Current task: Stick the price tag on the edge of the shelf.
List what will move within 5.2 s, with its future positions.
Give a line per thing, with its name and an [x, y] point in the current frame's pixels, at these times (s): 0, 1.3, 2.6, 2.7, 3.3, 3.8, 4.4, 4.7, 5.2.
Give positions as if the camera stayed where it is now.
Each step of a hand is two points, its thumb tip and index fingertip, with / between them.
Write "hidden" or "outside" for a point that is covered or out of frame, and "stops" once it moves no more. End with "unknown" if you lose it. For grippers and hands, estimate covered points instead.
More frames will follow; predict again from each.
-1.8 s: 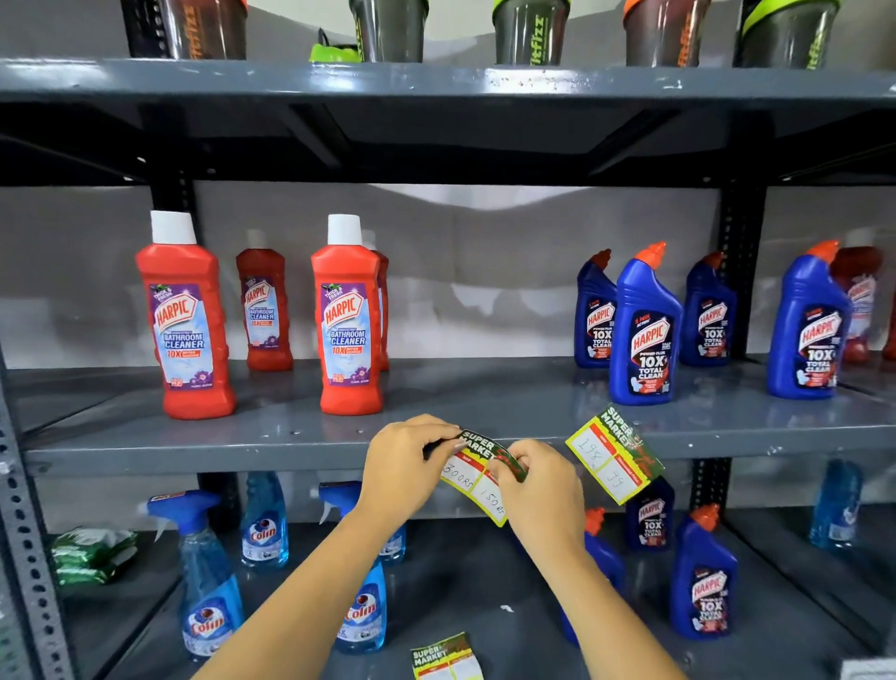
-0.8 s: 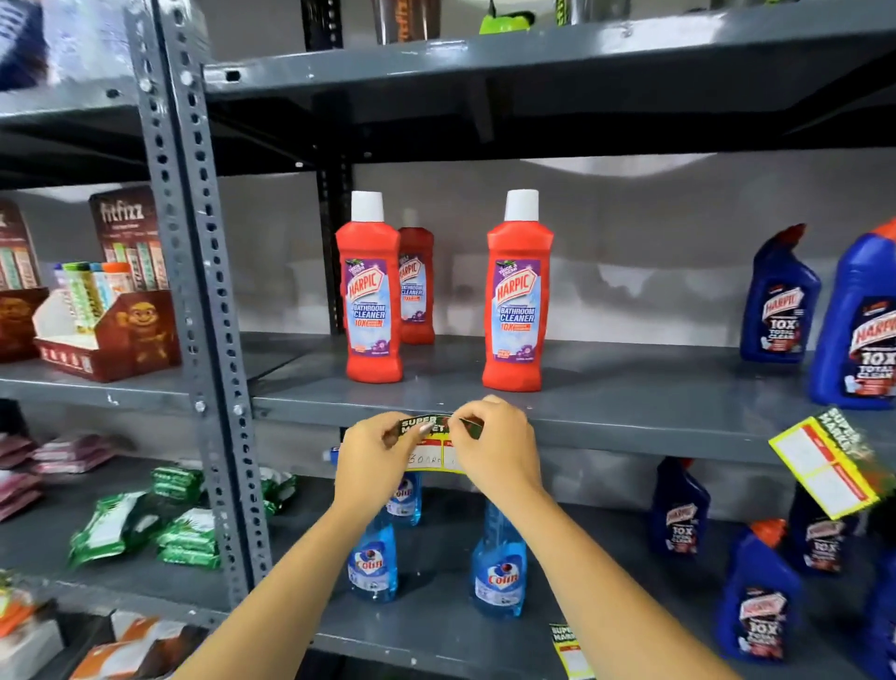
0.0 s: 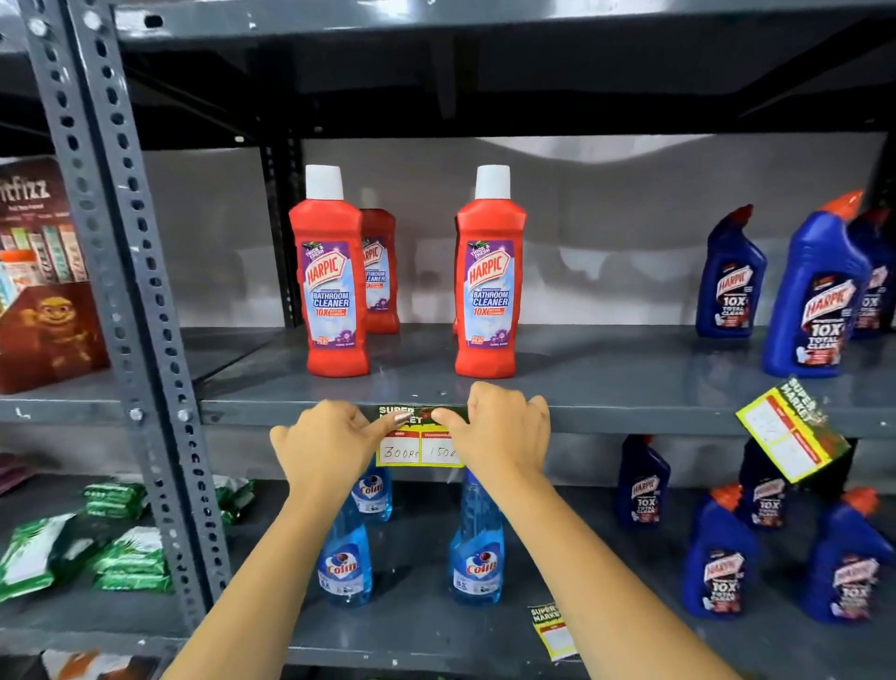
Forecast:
yellow price tag marked 300/150: [417, 437] [393, 438] stops
yellow price tag marked 198/99: [792, 429] [781, 429] [785, 436] [819, 439] outside outside outside outside outside
left hand: [399, 405]/[362, 442] [785, 399]/[779, 383] [792, 411]/[804, 408] [819, 418]/[834, 415] outside outside outside outside outside
right hand: [438, 400]/[474, 415] [827, 448]/[823, 408] [819, 436]/[811, 439] [854, 439]/[846, 431] outside outside outside outside outside

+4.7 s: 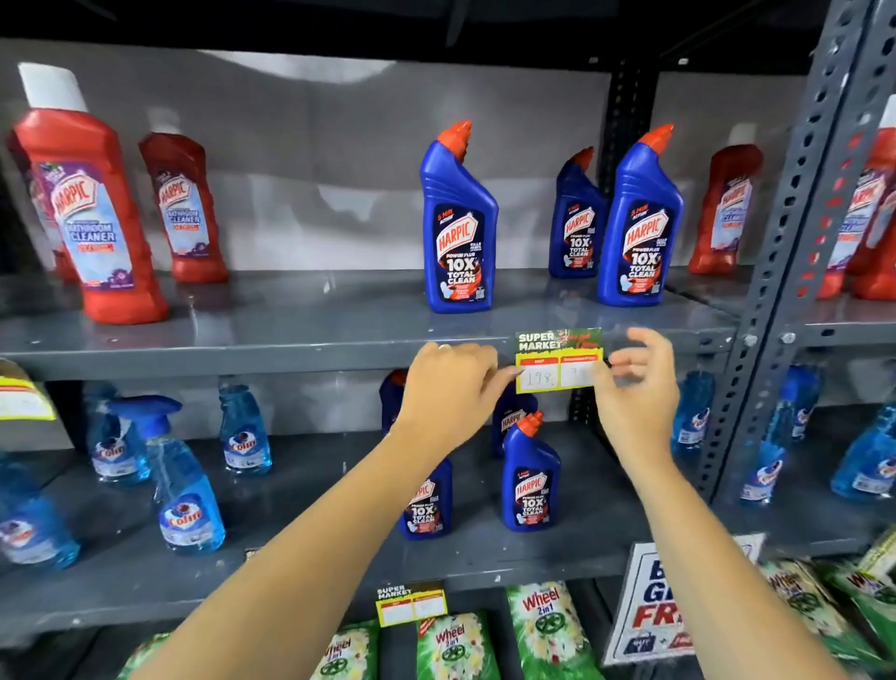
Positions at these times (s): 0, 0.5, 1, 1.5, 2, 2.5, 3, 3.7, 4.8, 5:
yellow and green price tag: [410, 604] [410, 604] [406, 608] [445, 641] [542, 590] [533, 581] stops
yellow and green price tag: [272, 563] [272, 563] [272, 563] [272, 563] [272, 563] [272, 563] [272, 563] [272, 563] [237, 570] [161, 644]
left hand: [515, 364]/[479, 382] [364, 641]/[351, 628] [385, 613]/[382, 621] [414, 639]/[413, 628] [521, 583]/[502, 601] [515, 572]/[493, 590] [512, 569]/[486, 573] [217, 577]/[218, 592] [220, 597]/[208, 603] [131, 639]/[110, 657]
right hand: [598, 365]/[623, 335] [448, 616]/[442, 602] [412, 604]/[418, 615] [452, 637]/[456, 640] [549, 592]/[557, 596] [536, 576]/[553, 589] [543, 577]/[566, 604] [315, 553]/[315, 557] [225, 556]/[235, 547] [153, 624]/[169, 612]

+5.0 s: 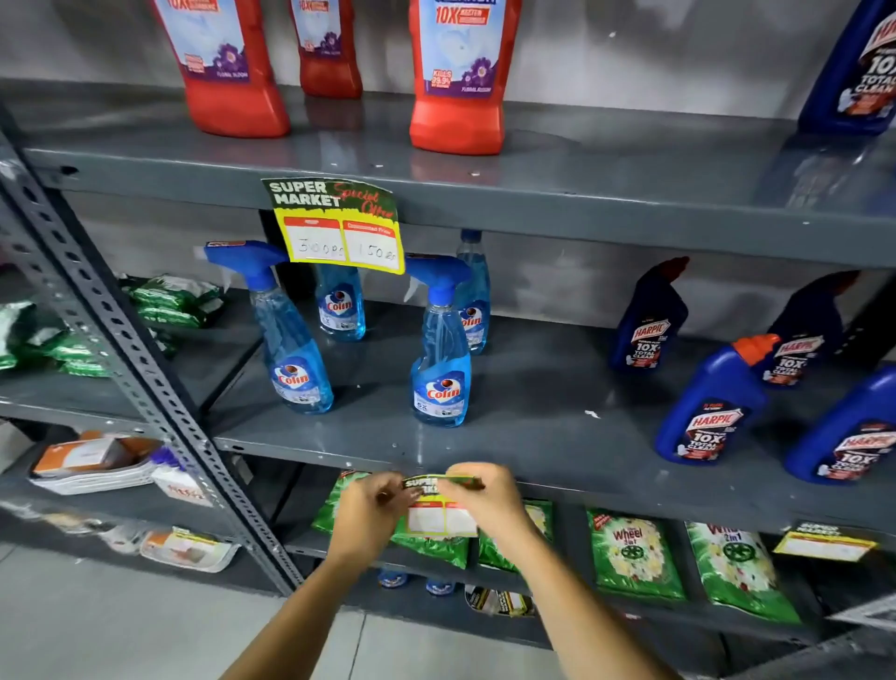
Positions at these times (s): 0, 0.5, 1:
yellow and green price tag: [440, 506] [346, 476] [346, 471]
left hand: [413, 495]/[401, 508] [334, 462]/[322, 476] [321, 462]/[313, 470]
right hand: [437, 489]/[442, 478] [367, 478]/[368, 476] [362, 470]/[384, 480]

